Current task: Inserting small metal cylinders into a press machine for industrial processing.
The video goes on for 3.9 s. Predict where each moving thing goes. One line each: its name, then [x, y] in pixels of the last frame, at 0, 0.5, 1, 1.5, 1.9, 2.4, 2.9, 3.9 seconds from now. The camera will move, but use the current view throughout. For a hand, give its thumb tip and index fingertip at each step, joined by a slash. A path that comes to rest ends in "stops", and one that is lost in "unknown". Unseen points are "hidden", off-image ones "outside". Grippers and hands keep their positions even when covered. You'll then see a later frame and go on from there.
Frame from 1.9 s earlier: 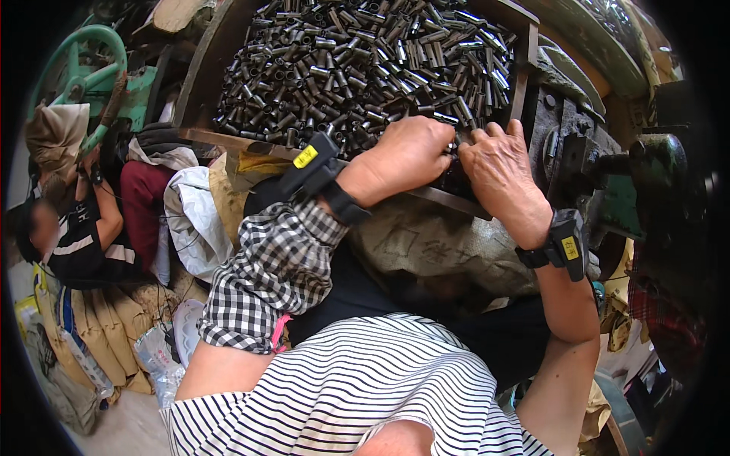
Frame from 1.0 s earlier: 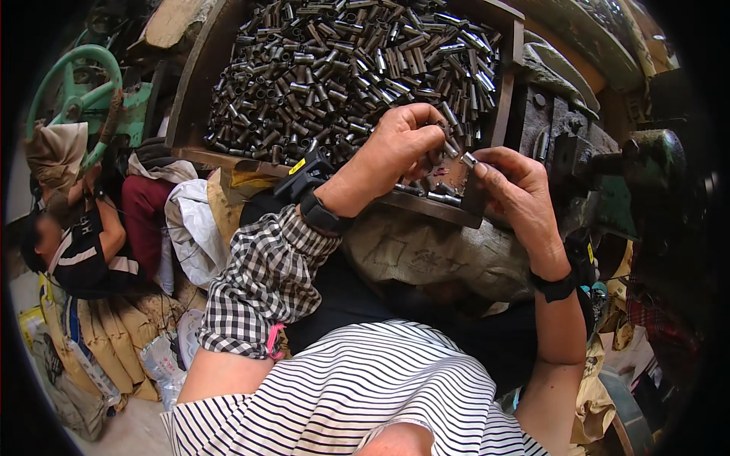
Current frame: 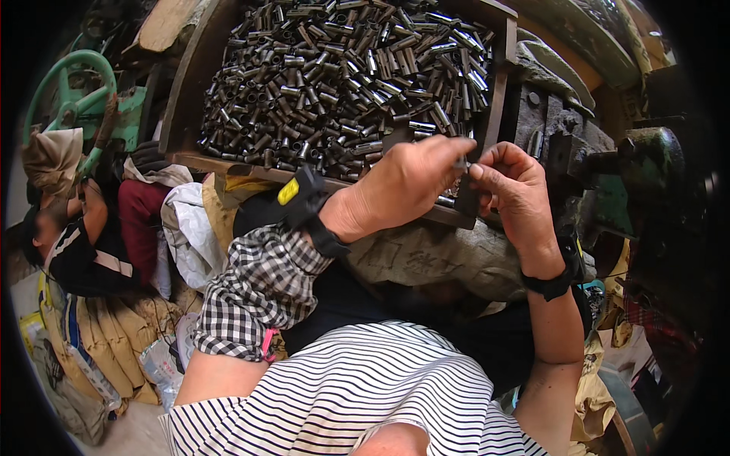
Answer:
small metal cylinder: [463, 165] [458, 183] hidden hidden hidden hidden hidden hidden
handful of small metal cylinders: [444, 156] [446, 173] [410, 113] [420, 123] [427, 131] [436, 141] stops
left hand: [457, 169]/[470, 148] [460, 195]/[475, 156] [411, 121]/[420, 114] [414, 152]/[421, 138] [414, 150]/[419, 145] [456, 160]/[456, 154] [452, 151]/[455, 148] [451, 151]/[453, 148]
right hand: [481, 164]/[482, 166] [472, 181]/[477, 184] [455, 123]/[460, 120] [462, 133]/[472, 130] [470, 164]/[474, 163] [487, 161]/[488, 156] [490, 159]/[490, 155] [480, 162]/[481, 155]

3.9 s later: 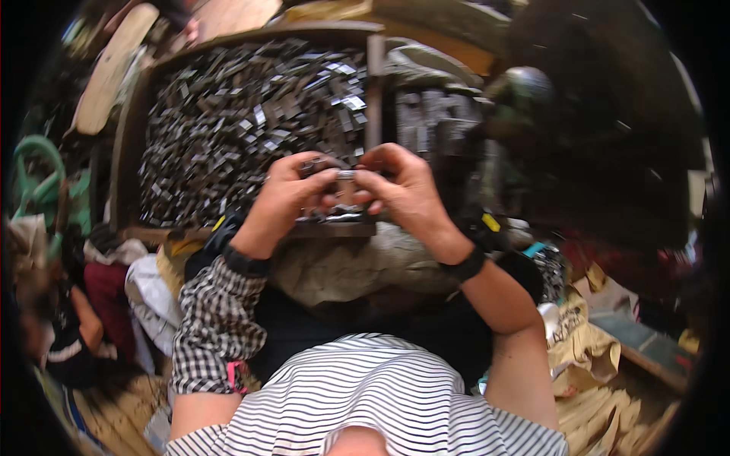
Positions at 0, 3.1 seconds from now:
handful of small metal cylinders: [318, 166] [422, 135]
left hand: [334, 173]/[339, 169] [428, 140]/[431, 135]

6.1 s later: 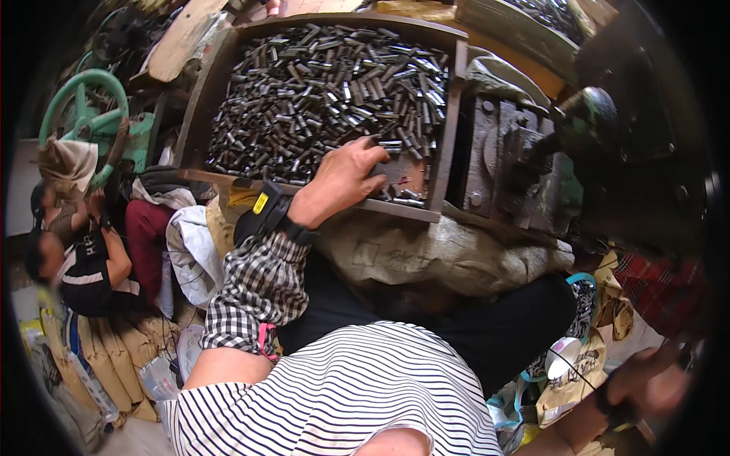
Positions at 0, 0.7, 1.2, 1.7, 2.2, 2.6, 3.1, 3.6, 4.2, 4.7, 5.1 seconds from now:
handful of small metal cylinders: hidden hidden hidden hidden hidden hidden hidden [360, 135] [376, 142] [390, 148] [401, 153]
left hand: [377, 174]/[381, 157] [367, 181]/[373, 166] [374, 173]/[368, 161] [384, 154]/[395, 155] [397, 149]/[408, 149] [404, 150]/[410, 153] [415, 185]/[425, 162] [368, 143]/[372, 136] [412, 182]/[399, 172] [409, 184]/[400, 173] [405, 153]/[408, 153]
right hand: [673, 321]/[701, 290] [410, 142]/[409, 139] [406, 153]/[406, 148] [422, 165]/[424, 147] [435, 154]/[431, 159] [437, 152]/[436, 167] [421, 170]/[420, 181] [427, 115]/[426, 113] [427, 133]/[430, 124] [431, 158]/[432, 153] [444, 157]/[443, 157]

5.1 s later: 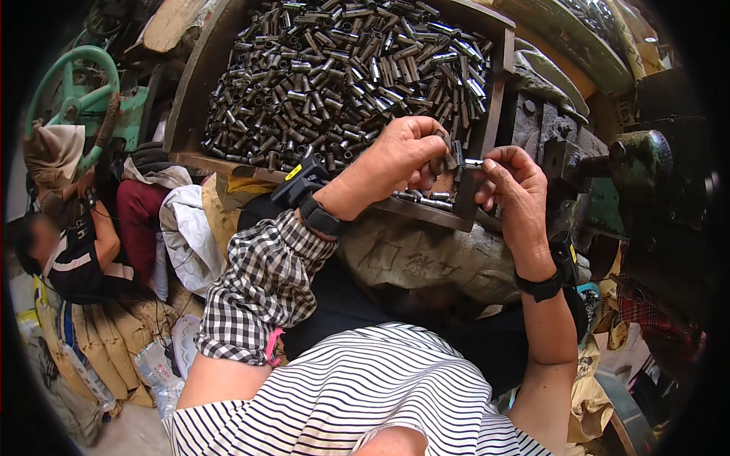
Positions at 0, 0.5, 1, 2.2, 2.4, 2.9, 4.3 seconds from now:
handful of small metal cylinders: [441, 148] [439, 138] [438, 136] [440, 154] [445, 163] [447, 163] hidden
small metal cylinder: [473, 164] [469, 162] [468, 160] [470, 170] [477, 177] [471, 182] hidden
left hand: [446, 149]/[450, 150] [449, 147]/[457, 145] [451, 148]/[457, 147] [459, 166]/[463, 158] [459, 172]/[471, 163] [460, 179]/[469, 163] [424, 184]/[431, 170]
right hand: [490, 160]/[487, 159] [491, 160]/[486, 159] [494, 161]/[488, 160] [491, 168]/[488, 170] [495, 171]/[494, 171] [490, 175]/[488, 176] [460, 143]/[470, 132]

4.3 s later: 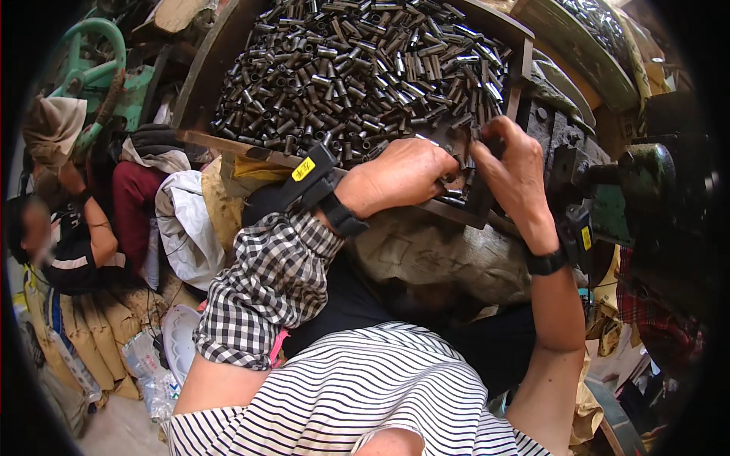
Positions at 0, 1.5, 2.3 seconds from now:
handful of small metal cylinders: hidden [463, 141] [465, 168]
small metal cylinder: hidden [491, 170] [486, 184]
left hand: [441, 182]/[448, 169] [476, 156]/[479, 156] [484, 187]/[481, 181]
right hand: [481, 144]/[490, 134] [513, 164]/[504, 173] [504, 171]/[496, 188]

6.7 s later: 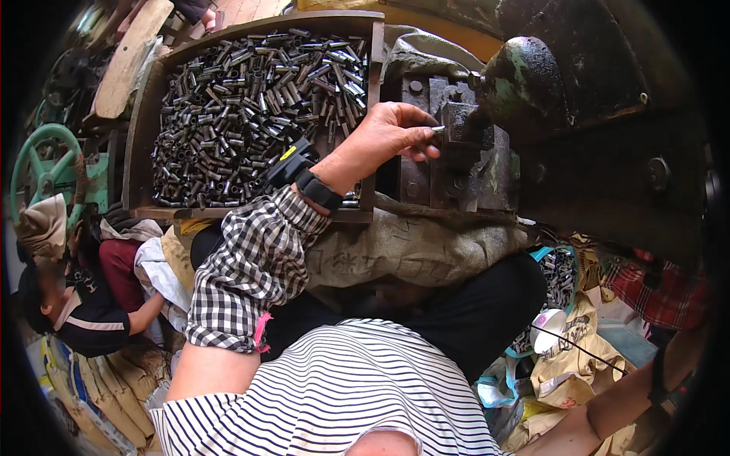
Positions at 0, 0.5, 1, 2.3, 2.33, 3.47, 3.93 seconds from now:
small metal cylinder: hidden hidden [335, 175] [362, 163] [362, 163] [367, 160] [371, 166]
left hand: [434, 131]/[435, 125] [436, 129]/[432, 128] [326, 177]/[329, 161] [359, 162]/[353, 157] [358, 162]/[352, 157] [350, 160]/[359, 154] [353, 165]/[361, 159]

